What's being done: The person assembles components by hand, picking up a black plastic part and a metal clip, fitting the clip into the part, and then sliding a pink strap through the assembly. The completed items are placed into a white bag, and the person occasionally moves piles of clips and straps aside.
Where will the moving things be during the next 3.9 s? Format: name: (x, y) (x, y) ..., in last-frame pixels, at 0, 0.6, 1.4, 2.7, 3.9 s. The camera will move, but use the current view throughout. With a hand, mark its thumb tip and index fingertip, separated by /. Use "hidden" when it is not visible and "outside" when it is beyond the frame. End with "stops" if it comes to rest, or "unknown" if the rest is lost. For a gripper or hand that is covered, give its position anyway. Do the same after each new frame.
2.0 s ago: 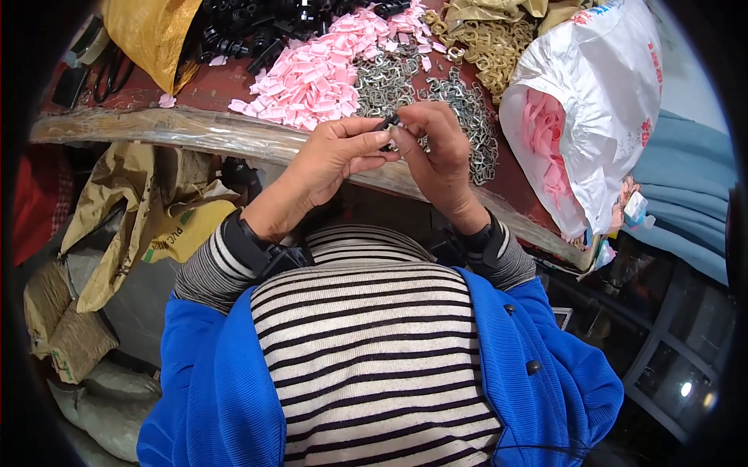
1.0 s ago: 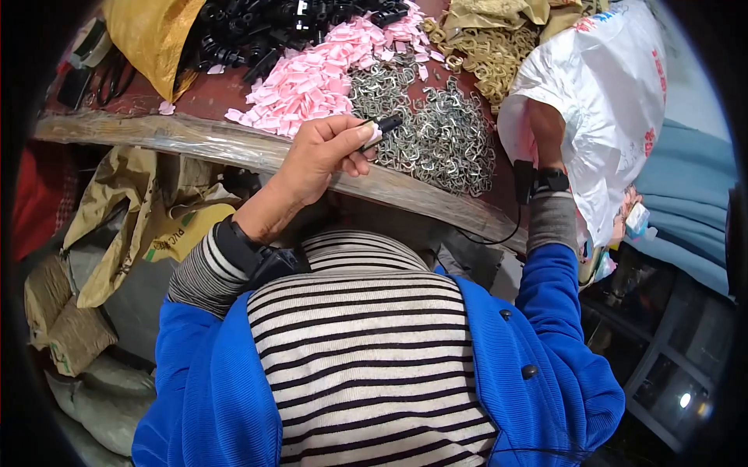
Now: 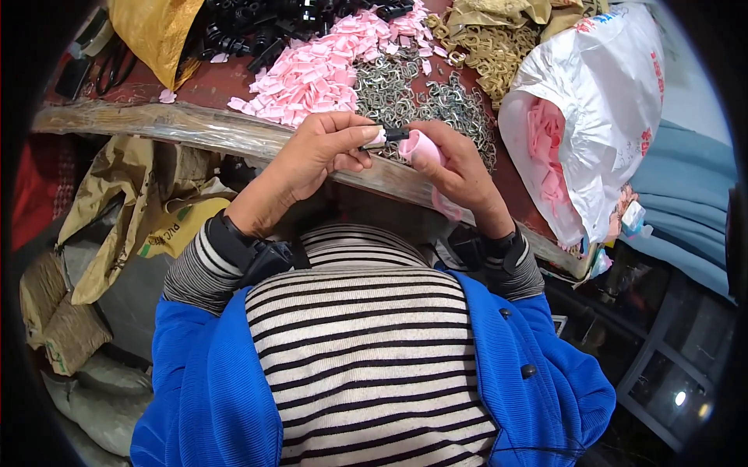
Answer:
black plastic part: (390, 135) (386, 158) (393, 154) (359, 142) (381, 127)
pink plastic casing with strap: (421, 151) (422, 164) (404, 158) (393, 178) (383, 129)
small pink plastic tab: (376, 138) (381, 157) (376, 152) hidden hidden
left hand: (370, 129)/(380, 126) (379, 149)/(383, 149) (378, 137)/(382, 142) (386, 165)/(370, 84) (387, 145)/(363, 68)
right hand: (412, 162)/(413, 136) (410, 183)/(416, 133) (387, 169)/(395, 130) (372, 212)/(361, 124) (353, 150)/(394, 70)

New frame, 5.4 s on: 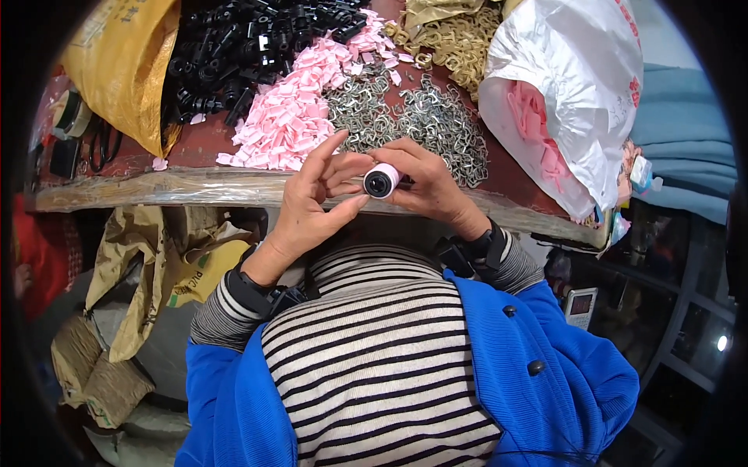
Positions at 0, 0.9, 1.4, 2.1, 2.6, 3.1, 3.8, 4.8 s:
black plastic part: (378, 183) (389, 183) (536, 217) hidden hidden hidden hidden hidden
pink plastic casing with strap: (385, 179) (399, 179) (535, 226) hidden hidden hidden hidden hidden
black plastic part: hidden hidden hidden hidden (257, 122) (301, 155) (332, 144) (372, 159)
left hand: (363, 199)/(345, 129) (220, 247)/(239, 210) (215, 119)/(205, 95) (241, 108)/(227, 79) (236, 116)/(247, 108) (284, 143)/(287, 141) (335, 145)/(345, 122) (356, 162)/(366, 152)
right hand: (382, 189)/(376, 153) (400, 194)/(392, 160) (518, 230)/(531, 220) (543, 280)/(554, 282) (425, 127)/(424, 114) (403, 88)/(410, 85) (395, 133)/(393, 134) (383, 170)/(380, 165)

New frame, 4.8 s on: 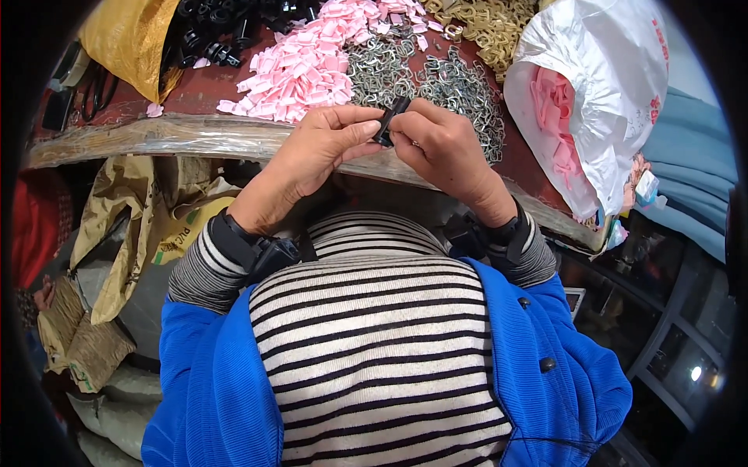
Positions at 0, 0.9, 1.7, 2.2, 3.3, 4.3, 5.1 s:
black plastic part: (390, 121) (380, 109) (346, 96) (357, 97) (344, 100) (332, 84) (319, 80)
left hand: (373, 123)/(384, 114) (365, 121)/(375, 107) (328, 107)/(341, 96) (343, 108)/(351, 95) (329, 108)/(339, 98) (317, 94)/(329, 84) (304, 90)/(320, 82)
right hand: (401, 135)/(399, 129) (429, 44)/(436, 43) (549, 200)/(549, 195) (609, 197)/(613, 192) (443, 97)/(442, 104) (416, 92)/(420, 83) (422, 36)/(425, 26)

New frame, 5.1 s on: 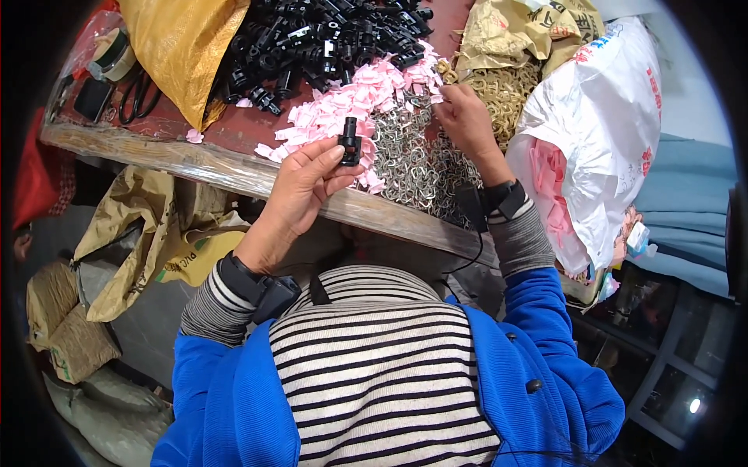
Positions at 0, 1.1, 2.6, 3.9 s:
black plastic part: (349, 142) (346, 142) (355, 150) (377, 156)
left hand: (336, 150)/(349, 144) (335, 149)/(346, 140) (343, 159)/(355, 145) (367, 164)/(377, 155)
right hand: (438, 105)/(441, 97) (416, 139)/(415, 128) (477, 104)/(484, 97) (411, 176)/(408, 164)

